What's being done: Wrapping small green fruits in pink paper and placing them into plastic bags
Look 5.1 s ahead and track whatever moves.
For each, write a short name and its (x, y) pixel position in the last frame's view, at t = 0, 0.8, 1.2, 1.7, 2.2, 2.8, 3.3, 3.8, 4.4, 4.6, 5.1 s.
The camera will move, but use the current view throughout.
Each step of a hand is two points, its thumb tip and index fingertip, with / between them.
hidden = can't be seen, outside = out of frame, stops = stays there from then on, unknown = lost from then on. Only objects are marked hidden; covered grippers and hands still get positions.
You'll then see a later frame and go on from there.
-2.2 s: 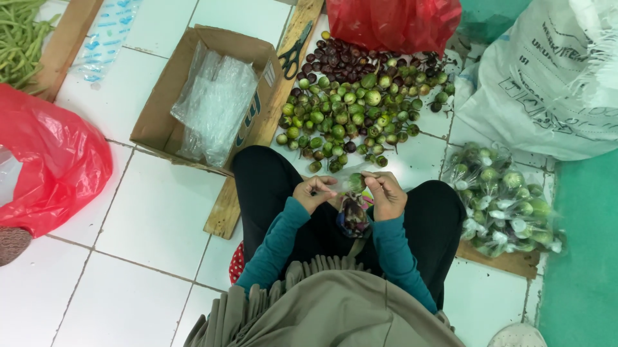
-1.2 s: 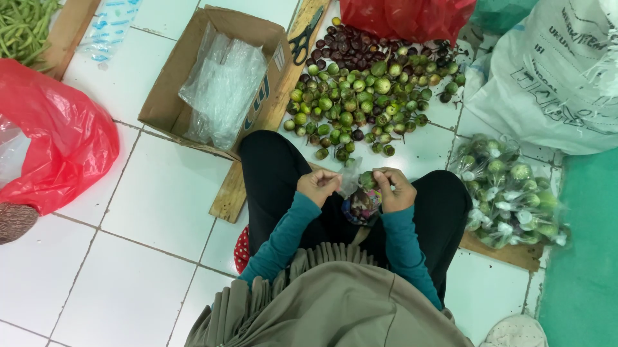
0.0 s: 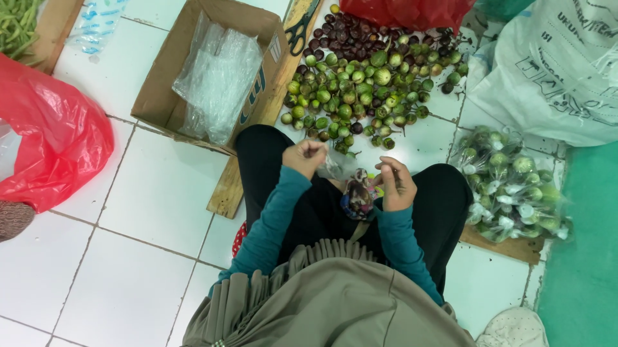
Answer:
narrow clear plastic bag: (333, 166) (327, 124) (319, 117) stops
pink patterned cloth: (359, 196) (356, 198) (363, 198) (365, 184) (378, 173) (364, 173) (379, 165) (368, 181) (364, 191) (364, 180) (363, 182)
small round green fruit: hidden hidden hidden hidden (325, 104) (352, 177) (366, 176) (359, 172) (365, 172) (358, 170) (358, 169)
left hand: (327, 151)/(326, 146) (271, 81)/(270, 76) (396, 163)/(400, 165) (338, 107)/(325, 105) (335, 101)/(327, 99) (365, 178)/(359, 173) (365, 173)/(358, 169) (356, 169)/(356, 163) (365, 173)/(358, 156) (362, 175)/(359, 163) (362, 172)/(358, 162)
right hand: (385, 167)/(380, 159) (358, 185)/(362, 181) (375, 173)/(375, 175) (372, 167)/(376, 165) (389, 158)/(398, 153) (364, 169)/(367, 161) (381, 164)/(384, 151) (379, 166)/(380, 167) (378, 168)/(374, 167) (365, 172)/(367, 162) (365, 174)/(364, 165)

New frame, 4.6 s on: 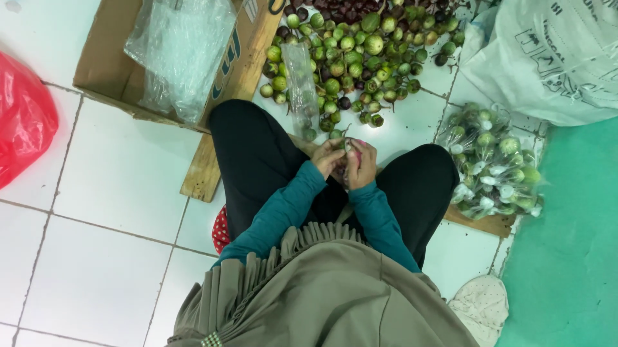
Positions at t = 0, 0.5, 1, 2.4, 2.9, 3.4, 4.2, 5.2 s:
left hand: (347, 151)/(343, 138) (347, 148)/(342, 135) (347, 151)/(345, 138) (347, 155)/(343, 141) (344, 145)/(339, 136) (339, 141)/(339, 147) (351, 158)/(348, 146) (347, 162)/(344, 153)
right hand: (351, 151)/(353, 139) (351, 152)/(350, 143) (368, 144)/(365, 143) (354, 143)/(354, 138) (347, 150)/(348, 141) (345, 148)/(346, 141) (362, 148)/(367, 138) (345, 148)/(348, 147)

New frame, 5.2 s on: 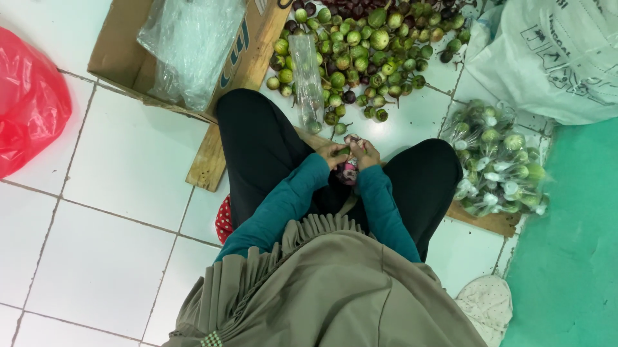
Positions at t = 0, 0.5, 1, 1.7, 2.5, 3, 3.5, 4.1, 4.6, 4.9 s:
narrow clear plastic bag: (306, 83) (306, 83) (306, 83) (306, 83) (306, 83) (306, 83) (306, 83) (306, 83) (306, 83) (322, 89)
pink patterned cloth: (350, 164) (348, 165) (356, 161) (356, 161) (353, 156) (353, 152) (352, 168) (372, 147) (351, 167) (355, 168)
small round green fruit: (343, 151) (340, 148) (340, 143) (339, 147) (343, 150) (340, 151) (344, 147) (344, 149) (365, 146) (377, 145)
left hand: (349, 156)/(347, 147) (349, 151)/(346, 139) (347, 146)/(342, 132) (344, 152)/(344, 137) (355, 145)/(350, 137) (350, 152)/(343, 146) (353, 150)/(344, 142) (353, 147)/(349, 149) (305, 38)/(292, 31) (323, 60)/(321, 61)
right hand: (348, 141)/(351, 140) (349, 142)/(353, 141) (371, 136)/(371, 138) (360, 142)/(363, 138) (353, 143)/(352, 133) (350, 141)/(349, 133) (358, 141)/(359, 134) (344, 151)/(345, 137) (361, 143)/(365, 133) (382, 140)/(386, 134)

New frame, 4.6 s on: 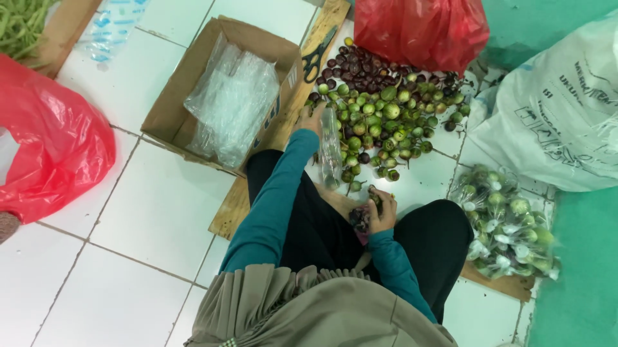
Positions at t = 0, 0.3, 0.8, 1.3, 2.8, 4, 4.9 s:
narrow clear plastic bag: (330, 147) (336, 149) (348, 167) (343, 179) (319, 134) (299, 133) (299, 133)
pink patterned cloth: (362, 220) (366, 222) (366, 222) (366, 222) (360, 212) (420, 197) (371, 204)
small round green fruit: (376, 200) (385, 200) (365, 156) hidden hidden hidden hidden
left hand: (323, 107)/(311, 100) (338, 124)/(335, 124) (355, 169)/(353, 166) (349, 173)/(345, 170) (309, 116)/(308, 116) (350, 145)/(346, 132) (373, 198)/(376, 176)
right hand: (372, 198)/(375, 188) (390, 195)/(394, 190) (365, 151)/(371, 146) (355, 159)/(354, 155) (359, 205)/(367, 190) (455, 184)/(444, 183) (375, 181)/(377, 179)

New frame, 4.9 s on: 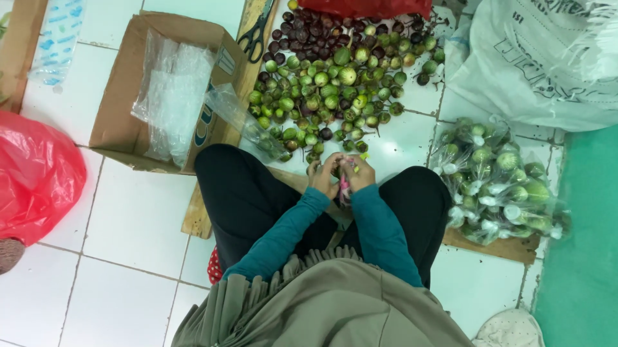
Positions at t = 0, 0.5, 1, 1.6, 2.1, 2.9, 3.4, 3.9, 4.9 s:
pink patterned cloth: (345, 185) (339, 197) (336, 200) (336, 198) (338, 197) (340, 207) (336, 211) (343, 217) (339, 205)
small green-orange fruit: (336, 171) hidden hidden (324, 192) (327, 192) (331, 198) (327, 199) (330, 204) (331, 188)
left hand: (344, 180)/(340, 157) (333, 189)/(335, 162) (331, 189)/(333, 188) (333, 190)/(331, 181) (338, 192)/(335, 182) (336, 194)/(335, 179) (327, 193)/(325, 174) (327, 197)/(337, 201) (332, 187)/(335, 183)
right hand: (340, 162)/(345, 159) (327, 180)/(337, 169) (329, 184)/(338, 181) (327, 191)/(330, 184) (324, 194)/(327, 179) (333, 188)/(337, 179) (331, 182)/(334, 184) (336, 186)/(336, 183) (345, 174)/(347, 174)

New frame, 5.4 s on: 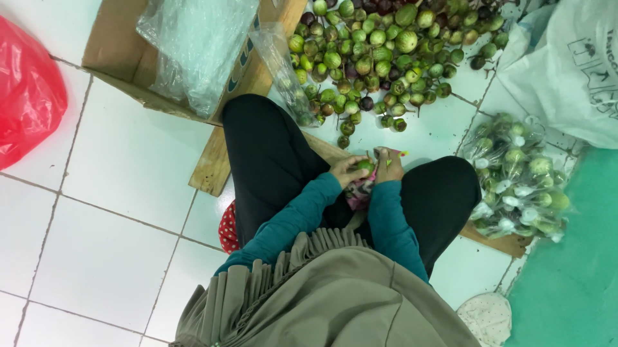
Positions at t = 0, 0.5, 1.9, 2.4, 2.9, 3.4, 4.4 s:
narrow clear plastic bag: (285, 75) (285, 75) (335, 158) (327, 179) (332, 185) (333, 190) (401, 243)
pink patterned cloth: (362, 186) (371, 181) (366, 211) stops
small green-orange fruit: (364, 167) (354, 161) (349, 139) (357, 135) hidden hidden hidden
left hand: (369, 168)/(368, 156) (362, 170)/(354, 142) (342, 149)/(349, 131) (348, 148)/(341, 142) (347, 172)/(341, 161) (352, 165)/(345, 157) (398, 203)/(397, 200)
right hand: (384, 148)/(383, 146) (363, 154)/(360, 157) (376, 132)/(360, 128) (373, 133)/(371, 128) (352, 149)/(354, 146) (348, 185)/(353, 179) (405, 181)/(402, 180)

